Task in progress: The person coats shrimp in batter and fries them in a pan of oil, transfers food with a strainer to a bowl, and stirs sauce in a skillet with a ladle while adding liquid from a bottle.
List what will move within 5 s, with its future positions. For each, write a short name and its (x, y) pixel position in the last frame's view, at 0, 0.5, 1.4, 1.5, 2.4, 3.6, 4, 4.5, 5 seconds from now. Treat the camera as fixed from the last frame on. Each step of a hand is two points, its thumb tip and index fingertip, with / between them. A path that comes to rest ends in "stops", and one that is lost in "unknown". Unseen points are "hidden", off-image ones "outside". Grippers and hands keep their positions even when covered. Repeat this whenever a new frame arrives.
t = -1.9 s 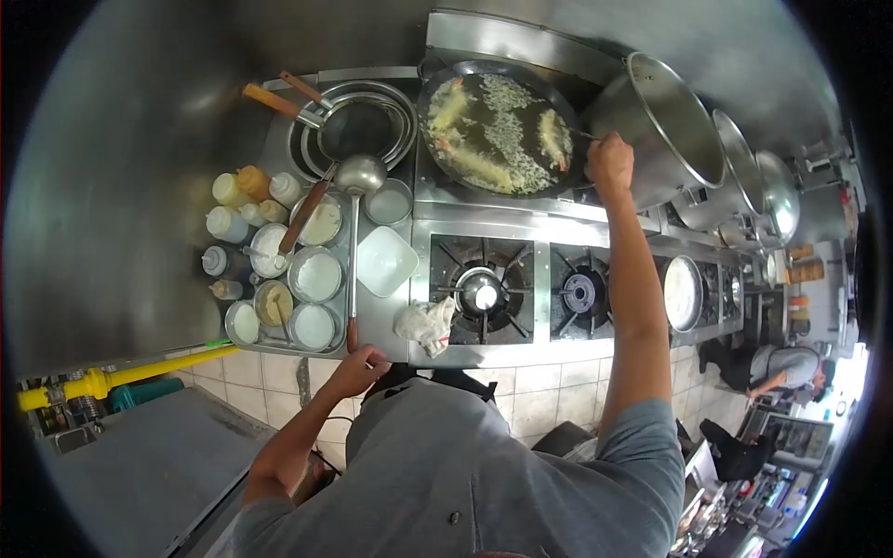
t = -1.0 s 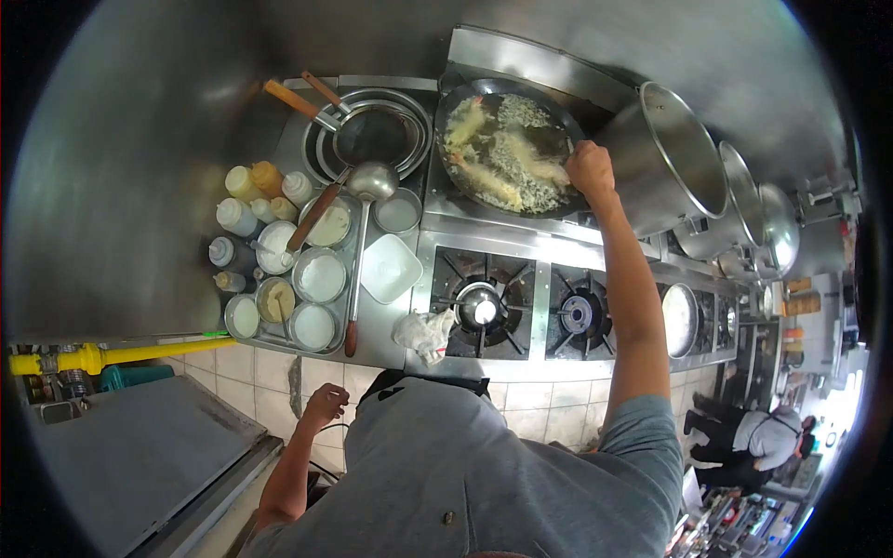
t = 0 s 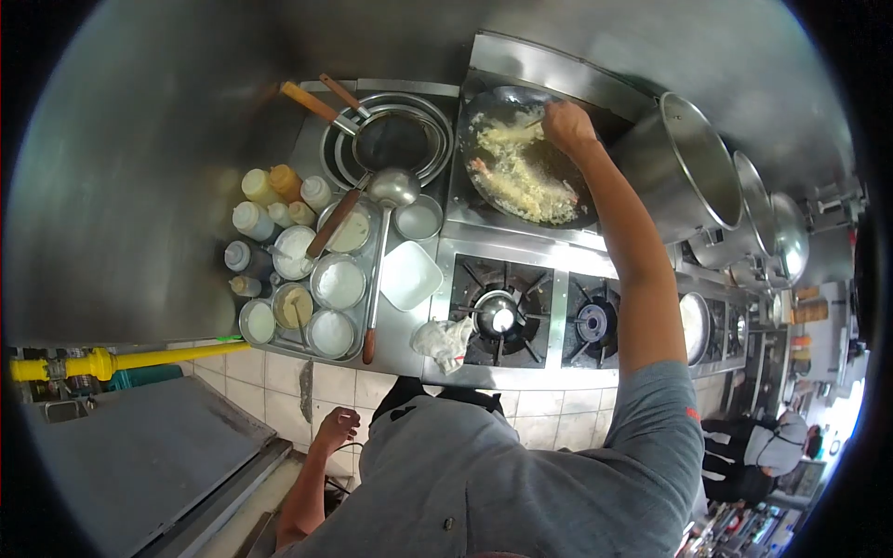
dark mesh skimmer with wide brown wooden handle: (381, 155) (381, 155) (380, 151) (369, 137) (524, 165) stops
fine mesh strainer with slim wooden handle: (382, 127) (382, 127) (382, 127) (382, 127) hidden (402, 141) (403, 137) (380, 44) (700, 28)
metal tongs: (534, 123) (559, 136) (575, 361) hidden hidden hidden hidden hidden hidden
battered shrimp: (509, 137) (530, 148) (531, 160) (531, 160) hidden hidden hidden hidden hidden
left hand: (356, 418)/(356, 417) (363, 407)/(361, 399) (340, 235)/(329, 231) (333, 231)/(322, 224) (444, 290)/(444, 285) (358, 113)/(366, 102) (352, 98)/(355, 99) (301, 55)/(296, 43) (639, 189)/(613, 166)
right hand: (548, 113)/(553, 114) (570, 128)/(575, 134) (553, 373)/(557, 374) (533, 416)/(535, 417) (498, 460)/(497, 460) (466, 488)/(464, 489) (475, 483)/(472, 484) (488, 439)/(485, 443) (523, 442)/(520, 435)

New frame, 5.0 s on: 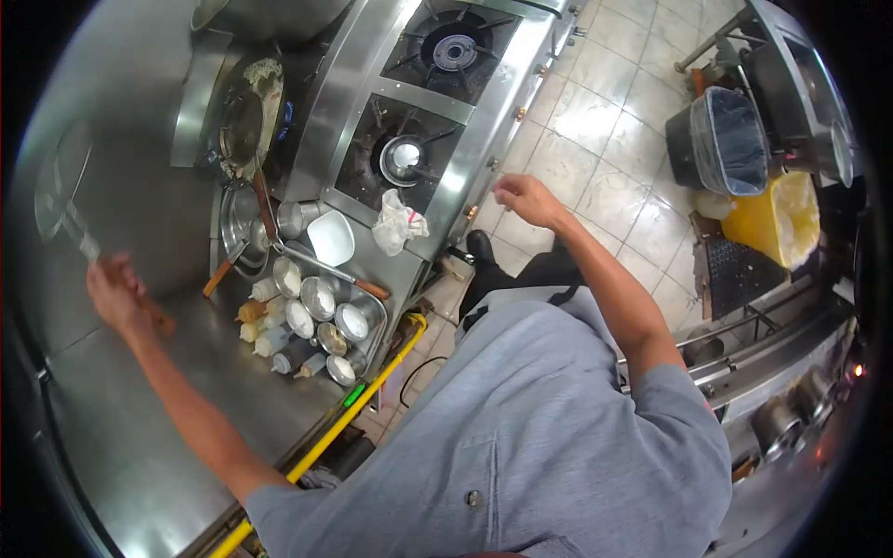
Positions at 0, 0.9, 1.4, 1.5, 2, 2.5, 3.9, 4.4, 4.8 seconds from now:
fine mesh strainer with slim wooden handle: (64, 188) (708, 80) outside outside outside outside hidden hidden hidden
left hand: (97, 264)/(105, 252) (607, 149)/(599, 166) outside/(585, 11) outside outside outside outside outside unknown
right hand: (499, 196)/(498, 193) (695, 149)/(694, 158) outside outside outside outside unknown

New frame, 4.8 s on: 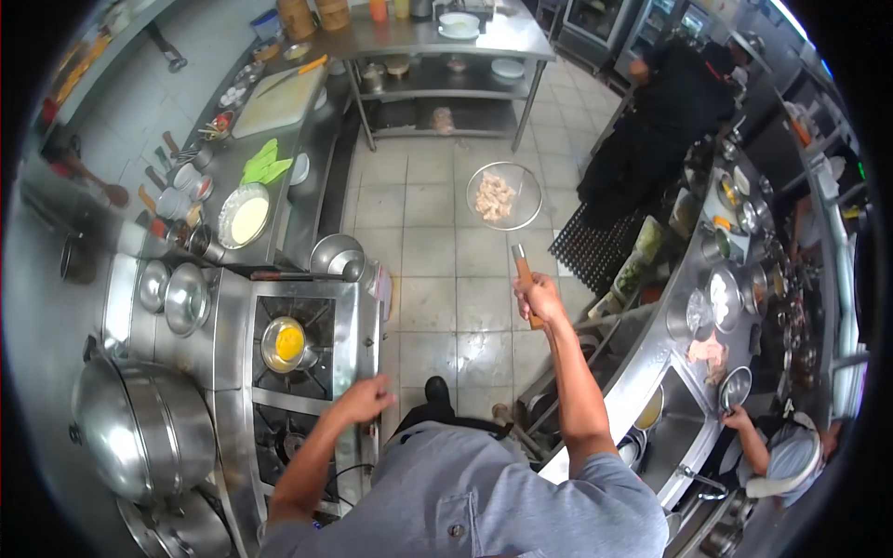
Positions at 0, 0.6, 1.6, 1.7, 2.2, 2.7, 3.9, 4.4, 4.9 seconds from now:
fine mesh strainer with slim wooden handle: (505, 198) (512, 112) (457, 0) outside (507, 133) (469, 507) outside outside outside
cooked meat pieces: (493, 197) (505, 123) (459, 19) (460, 22) (460, 22) hidden hidden hidden hidden
left hand: (395, 399)/(387, 383) (410, 228)/(403, 229) (360, 162)/(357, 167) (363, 150)/(360, 157) (417, 134)/(415, 138) (496, 216)/(496, 217) (490, 502)/(489, 504) outside outside
right hand: (515, 280)/(520, 287) (513, 156)/(515, 162) (471, 28)/(476, 28) (473, 27)/(478, 26) (490, 177)/(500, 182) (450, 459)/(449, 469) (278, 525)/(272, 523) outside outside

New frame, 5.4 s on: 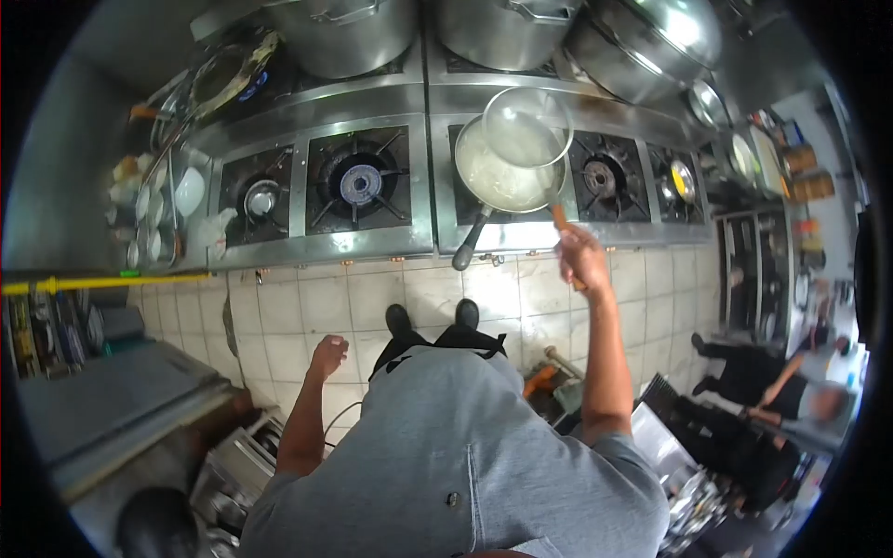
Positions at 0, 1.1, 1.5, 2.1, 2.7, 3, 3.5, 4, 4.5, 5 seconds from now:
fine mesh strainer with slim wooden handle: (529, 130) (551, 151) (500, 157) (559, 333) outside (420, 502) (204, 217) (138, 128) (168, 122) (168, 122)
long steel ladle with wooden grip: (173, 202) (173, 202) (173, 202) (173, 202) (173, 202) (173, 202) (173, 202) (173, 202) (173, 202) (147, 188)
left hand: (346, 344)/(342, 342) (290, 354)/(288, 349) (296, 339)/(296, 334) (317, 297)/(320, 285) (237, 321)/(237, 318) (224, 343)/(226, 341) (172, 348)/(185, 349) (120, 200)/(120, 195) (116, 205)/(114, 188) (128, 293)/(131, 284)
right hand: (565, 232)/(558, 232) (572, 238)/(578, 224) (506, 243)/(502, 251) (456, 424)/(455, 413) (401, 539)/outside (372, 478)/(378, 486) (170, 359)/(179, 343) (168, 333)/(176, 325) (166, 250)/(173, 239) (150, 229)/(156, 230)

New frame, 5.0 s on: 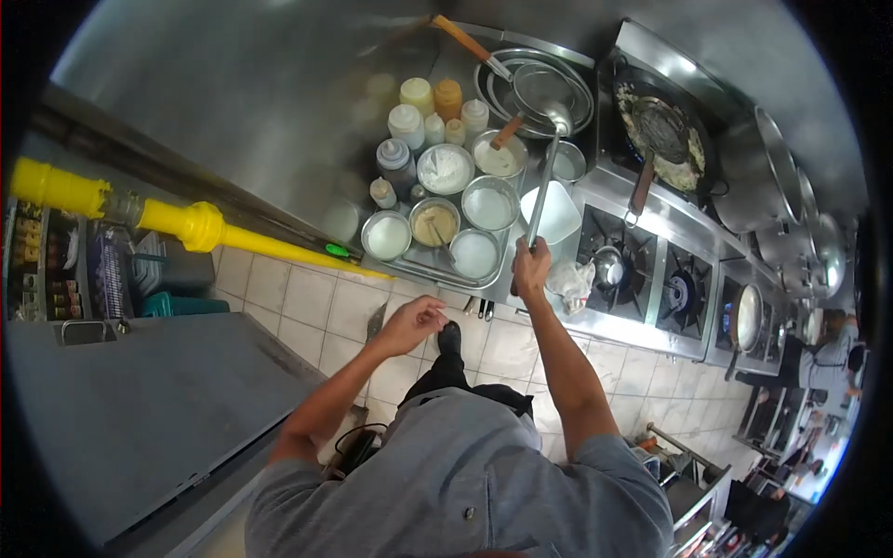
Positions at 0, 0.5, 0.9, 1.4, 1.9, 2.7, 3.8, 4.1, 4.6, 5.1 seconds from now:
long steel ladle with wooden grip: (544, 181) (467, 288) (557, 226) (522, 178) (510, 277) (334, 349) (352, 324) (351, 327) (364, 310) (358, 333)
small metal seasoning spoon: (437, 232) (437, 232) (437, 232) (437, 232) (437, 232) (422, 224) (453, 219) (444, 232) (432, 232) (439, 229)
left hand: (441, 323)/(443, 307) (457, 308)/(418, 241) (431, 343)/(416, 301) (444, 314)/(430, 281) (456, 307)/(462, 274) (316, 345)/(345, 347) (330, 319)/(358, 320) (330, 324)/(358, 325) (352, 306)/(379, 308) (344, 328)/(370, 328)
right hand: (523, 242)/(525, 247) (466, 368)/(465, 392) (576, 266)/(592, 287) (572, 291)/(565, 285) (540, 246)/(519, 244) (442, 228)/(436, 223) (462, 219)/(458, 215) (459, 226)/(455, 231) (467, 222)/(458, 223) (456, 225)/(451, 227)

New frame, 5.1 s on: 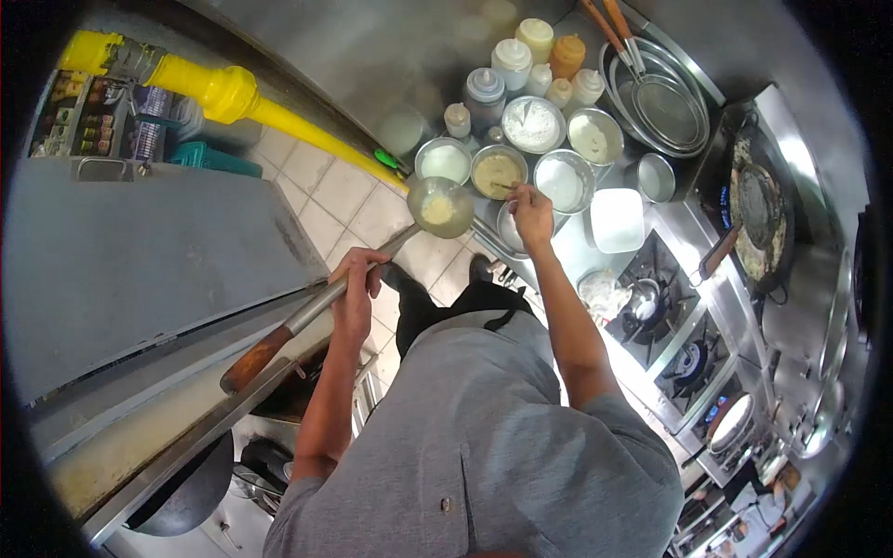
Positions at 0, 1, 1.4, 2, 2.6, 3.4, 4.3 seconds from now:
long steel ladle with wooden grip: (368, 264) (465, 186) (756, 303) (598, 477) (638, 518) (706, 470) (725, 485)
squeeze bottle of dark sauce: (486, 95) (486, 95) (486, 95) (494, 100) (694, 369) (697, 460) (721, 452)
small metal seasoning spoon: (502, 184) (523, 196) hidden hidden hidden hidden hidden
left hand: (356, 252)/(384, 261) (477, 181)/(489, 194) (584, 143)/(563, 84) (509, 106)/(484, 69) (720, 362)/(738, 332) (690, 464)/(709, 452) (716, 456)/(735, 439)
right hand: (521, 187)/(515, 187) (535, 263)/(519, 253) (672, 381)/(663, 384) (570, 469)/(561, 474) (619, 517)/(614, 517) (695, 477)/(693, 473) (706, 506)/(708, 497)

